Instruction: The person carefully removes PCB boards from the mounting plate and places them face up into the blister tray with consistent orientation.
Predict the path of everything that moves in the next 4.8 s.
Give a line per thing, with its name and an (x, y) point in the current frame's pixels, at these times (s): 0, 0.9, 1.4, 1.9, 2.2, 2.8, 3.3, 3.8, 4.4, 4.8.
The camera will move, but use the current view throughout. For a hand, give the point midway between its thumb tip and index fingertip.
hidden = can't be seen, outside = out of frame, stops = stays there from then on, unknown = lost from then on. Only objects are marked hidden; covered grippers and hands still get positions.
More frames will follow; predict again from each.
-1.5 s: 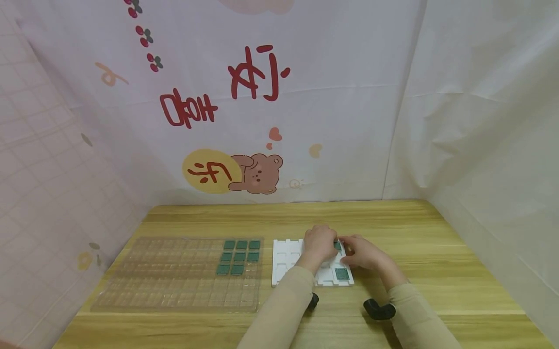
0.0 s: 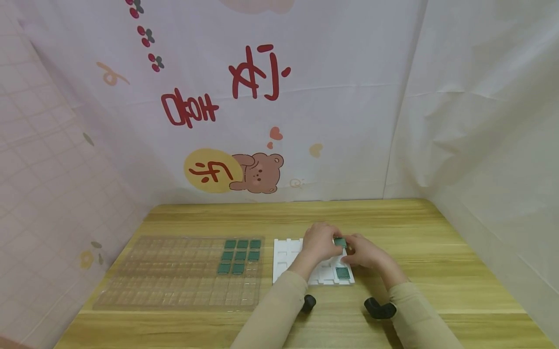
small green square PCB: (340, 242) (338, 242) (330, 243) (319, 246) (309, 246) (291, 248) (278, 247) (267, 247) (257, 253) (253, 259)
left hand: (343, 244) (341, 243) (333, 245) (321, 248) (312, 248) (293, 250) (280, 249) (269, 250) (258, 256) (254, 262)

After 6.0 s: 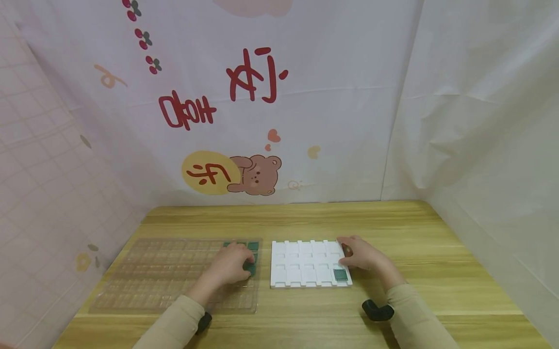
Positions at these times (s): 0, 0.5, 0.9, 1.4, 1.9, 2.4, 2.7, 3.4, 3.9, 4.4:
left hand: (251, 272) (252, 267) (256, 267) (262, 268) (278, 274) (298, 275) (312, 275) (336, 275) (344, 273) (342, 275)

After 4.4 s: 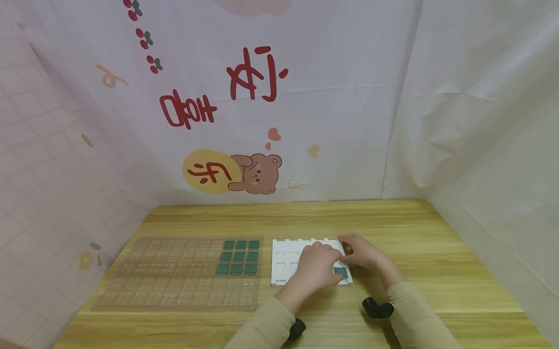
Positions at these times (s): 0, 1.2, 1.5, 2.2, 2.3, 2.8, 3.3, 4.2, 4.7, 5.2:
small green square PCB: (341, 273) (343, 273) (343, 272) (343, 273) (343, 273) (343, 272) (345, 270) (343, 262) (336, 260) (320, 257)
left hand: (343, 272) (343, 278) (341, 278) (342, 279) (342, 279) (342, 278) (342, 275) (344, 266) (337, 264) (322, 261)

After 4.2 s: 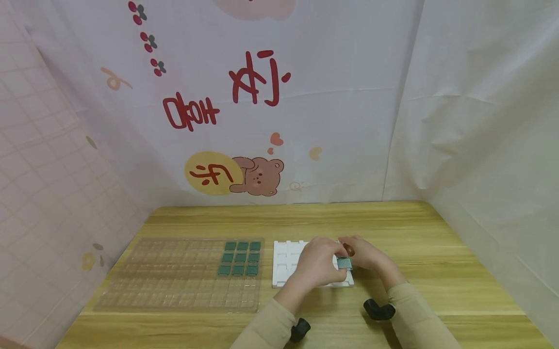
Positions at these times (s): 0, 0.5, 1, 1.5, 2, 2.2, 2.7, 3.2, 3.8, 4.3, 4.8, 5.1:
small green square PCB: (344, 264) (337, 261) (321, 258) (303, 255) (286, 254) (278, 255) (261, 255) (244, 259) (230, 269) (222, 279) stops
left hand: (345, 267) (338, 265) (323, 263) (304, 258) (288, 257) (280, 258) (263, 258) (247, 262) (232, 272) (222, 281) (220, 285) (220, 286)

